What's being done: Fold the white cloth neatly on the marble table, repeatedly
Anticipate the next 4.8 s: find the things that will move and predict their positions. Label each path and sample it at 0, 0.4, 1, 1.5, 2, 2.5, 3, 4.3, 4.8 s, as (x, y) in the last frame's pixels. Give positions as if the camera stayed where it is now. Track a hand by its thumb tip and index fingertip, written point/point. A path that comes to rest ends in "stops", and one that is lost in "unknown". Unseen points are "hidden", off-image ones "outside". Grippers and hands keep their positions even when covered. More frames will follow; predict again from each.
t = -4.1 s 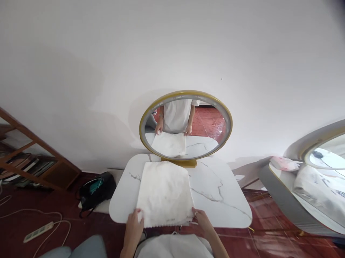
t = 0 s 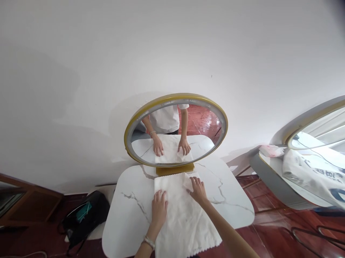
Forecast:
white cloth: (182, 214) (182, 210) (208, 192) (209, 187) (220, 184) (223, 202) (214, 177) (191, 206) (196, 200)
left hand: (164, 201)/(166, 193) (167, 196)/(167, 186) (196, 178)/(198, 169) (195, 164)/(194, 160) (216, 166)/(213, 158) (219, 198)/(217, 184) (210, 163)/(209, 157) (169, 180)/(167, 176) (180, 176)/(177, 169)
right hand: (193, 186)/(192, 179) (190, 185)/(188, 179) (209, 177)/(206, 169) (200, 167)/(197, 161) (217, 164)/(214, 159) (228, 219)/(228, 201) (216, 170)/(214, 162) (194, 178)/(192, 172) (197, 175)/(193, 167)

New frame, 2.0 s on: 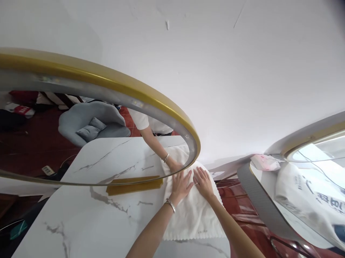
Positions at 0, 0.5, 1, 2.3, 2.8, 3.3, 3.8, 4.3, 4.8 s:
white cloth: (193, 206) (191, 238) (188, 197) (144, 246) (153, 237) (130, 244) (113, 237) (108, 241) (98, 255)
left hand: (192, 181)/(190, 170) (187, 230)/(187, 210) (186, 177)/(185, 168) (121, 205)/(121, 196) (140, 197)/(139, 186) (121, 204)/(117, 193) (120, 188)/(122, 177) (119, 189)/(122, 179) (102, 248)/(102, 227)
right hand: (196, 177)/(193, 170) outside/(198, 237) (193, 186)/(192, 175) (159, 200)/(158, 190) (164, 195)/(161, 184) (136, 205)/(136, 191) (120, 205)/(123, 189) (117, 214)/(122, 196) (107, 231)/(104, 215)

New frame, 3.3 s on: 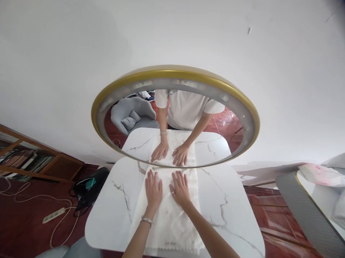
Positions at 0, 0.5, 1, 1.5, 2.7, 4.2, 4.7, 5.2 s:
white cloth: (169, 211) (155, 203) (151, 204) (146, 211) (146, 214) (134, 188) (120, 205) (125, 199)
left hand: (160, 180)/(157, 171) (157, 169)/(159, 160) (157, 169)/(159, 162) (148, 208)/(148, 193) (136, 222)/(133, 206) (136, 162)/(137, 156) (113, 190)/(112, 178) (119, 202)/(120, 188)
right hand: (172, 185)/(172, 173) (159, 181)/(162, 170) (157, 187)/(161, 174) (151, 198)/(149, 186) (162, 195)/(168, 183) (141, 166)/(146, 160) (121, 188)/(122, 176) (128, 179)/(131, 169)

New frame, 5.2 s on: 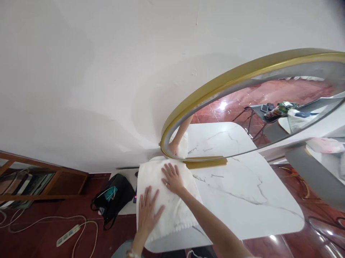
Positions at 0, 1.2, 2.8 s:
white cloth: (167, 199) (216, 208) (206, 209)
left hand: (160, 204)/(158, 190) (210, 224)/(207, 206) (169, 188)/(166, 191)
right hand: (163, 180)/(162, 169) (217, 233)/(213, 213) (226, 175)/(223, 169)

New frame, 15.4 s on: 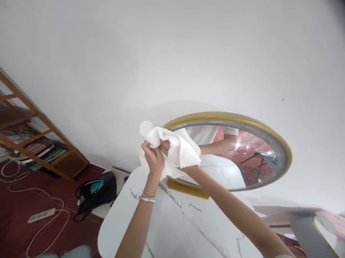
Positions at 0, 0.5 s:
white cloth: (174, 150) (236, 136)
left hand: (156, 145)/(153, 142) (273, 138)/(285, 132)

